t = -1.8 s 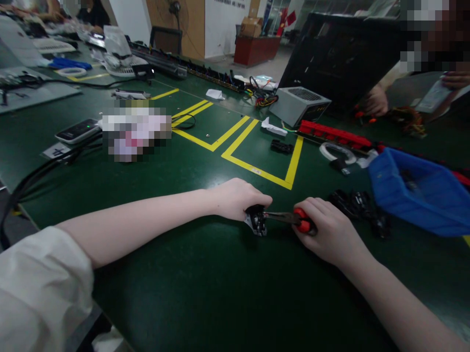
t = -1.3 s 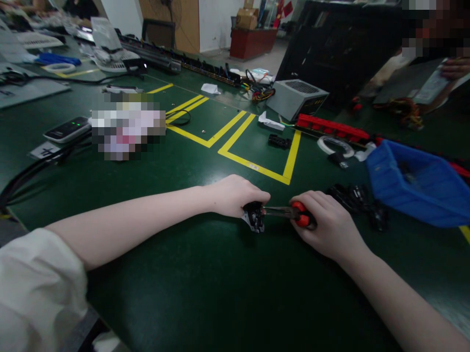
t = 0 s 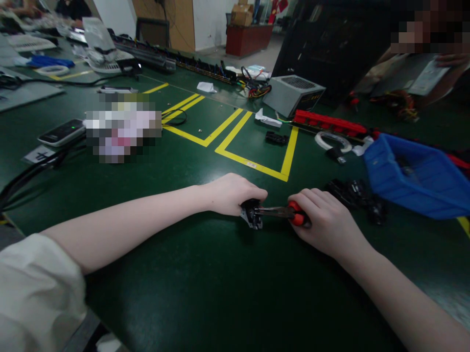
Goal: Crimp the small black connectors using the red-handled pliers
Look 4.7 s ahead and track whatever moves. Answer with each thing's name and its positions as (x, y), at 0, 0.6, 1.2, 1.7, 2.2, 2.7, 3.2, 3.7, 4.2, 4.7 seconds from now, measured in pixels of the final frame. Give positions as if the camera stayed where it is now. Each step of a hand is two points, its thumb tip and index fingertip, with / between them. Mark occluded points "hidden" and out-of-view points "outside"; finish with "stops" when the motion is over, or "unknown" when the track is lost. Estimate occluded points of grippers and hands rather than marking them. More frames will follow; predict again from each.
small black connector: (252, 213) (252, 215) (251, 212) (251, 214) (251, 215) (251, 214) (253, 217) (251, 212) (254, 199) (257, 197)
left hand: (251, 209)/(254, 206) (253, 209)/(253, 206) (257, 212)/(253, 206) (257, 211)/(252, 207) (261, 216)/(252, 208) (264, 218)/(251, 208) (256, 249)/(259, 207) (257, 230)/(280, 193) (248, 210)/(285, 183) (257, 210)/(286, 186)
right hand: (294, 213)/(288, 206) (293, 213)/(288, 206) (293, 212)/(290, 206) (293, 211)/(289, 201) (294, 213)/(290, 207) (292, 210)/(289, 203) (283, 213)/(292, 198) (286, 214)/(293, 202) stops

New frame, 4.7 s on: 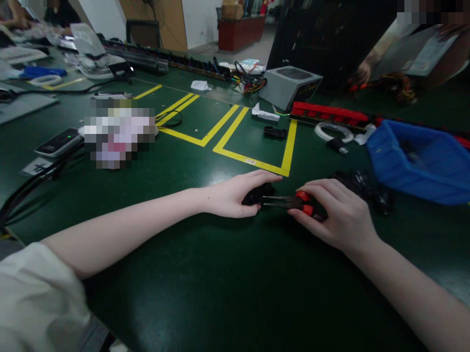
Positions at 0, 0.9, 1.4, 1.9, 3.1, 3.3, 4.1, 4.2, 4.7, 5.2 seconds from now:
red-handled needle-nose pliers: (300, 202) (299, 204) (297, 207) (293, 213) (297, 211) (297, 210) (298, 204) stops
small black connector: (258, 195) (259, 199) (259, 200) (256, 205) (260, 199) (261, 197) stops
left hand: (259, 208)/(287, 182) (266, 215)/(281, 194) (268, 216)/(278, 199) (274, 221)/(278, 209) (273, 206)/(285, 199) (273, 201)/(285, 196) (272, 186)/(281, 194) stops
right hand: (289, 209)/(298, 195) (288, 212)/(298, 196) (286, 212)/(297, 199) (281, 221)/(294, 207) (285, 217)/(296, 206) (284, 215)/(296, 205) (288, 210)/(298, 198) (288, 211)/(297, 199) stops

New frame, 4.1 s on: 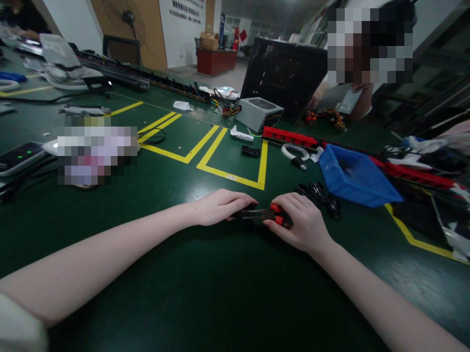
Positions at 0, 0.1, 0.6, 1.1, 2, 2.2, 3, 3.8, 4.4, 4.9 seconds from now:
left hand: (251, 199)/(259, 206) (251, 199)/(259, 207) (251, 199)/(257, 207) (250, 200)/(256, 207) (252, 211)/(257, 207) (249, 216)/(257, 205) (249, 209)/(259, 199) (251, 210)/(257, 195) (251, 216)/(255, 196) (248, 212)/(243, 200)
right hand: (265, 220)/(272, 208) (265, 221)/(272, 209) (264, 221)/(271, 213) (264, 221)/(271, 212) (264, 222)/(269, 211) (264, 222)/(268, 211) (265, 218)/(271, 205) (264, 215)/(268, 200) (285, 222)/(284, 192) (284, 226)/(287, 198)

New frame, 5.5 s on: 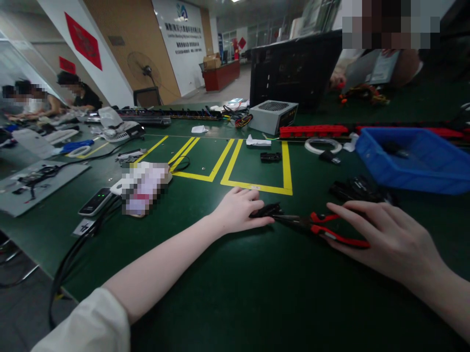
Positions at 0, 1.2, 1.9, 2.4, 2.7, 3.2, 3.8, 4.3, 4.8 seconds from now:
small black connector: (265, 211) (267, 220) (270, 221) (271, 223) (270, 222) (269, 222) stops
left hand: (274, 221)/(256, 214) (273, 232)/(283, 207) (273, 232)/(282, 203) (282, 244)/(282, 205) (280, 236)/(283, 204) (279, 236)/(289, 202) (281, 244)/(292, 205) (282, 245)/(292, 207) (283, 246)/(293, 209)
right hand: (333, 229)/(329, 204) (331, 231)/(332, 204) (330, 230)/(333, 205) (330, 230)/(334, 206) (330, 230)/(335, 206) (329, 230)/(334, 207) (327, 236)/(329, 217) (333, 235)/(323, 215) (332, 232)/(328, 212)

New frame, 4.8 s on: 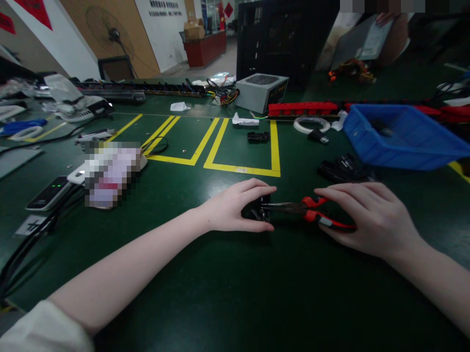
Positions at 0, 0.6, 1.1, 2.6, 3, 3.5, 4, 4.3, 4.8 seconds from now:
left hand: (271, 229)/(283, 190) (272, 221)/(281, 189) (270, 228)/(283, 192) (272, 219)/(286, 190) (269, 223)/(292, 190) (270, 221)/(288, 193) (270, 217)/(285, 189) (269, 224)/(288, 193) (271, 221)/(286, 195)
right hand: (320, 211)/(318, 191) (328, 211)/(322, 192) (330, 215)/(324, 195) (335, 211)/(329, 193) (330, 215)/(324, 195) (331, 215)/(324, 195) (331, 214)/(324, 192) (327, 215)/(321, 195) (328, 213)/(323, 191)

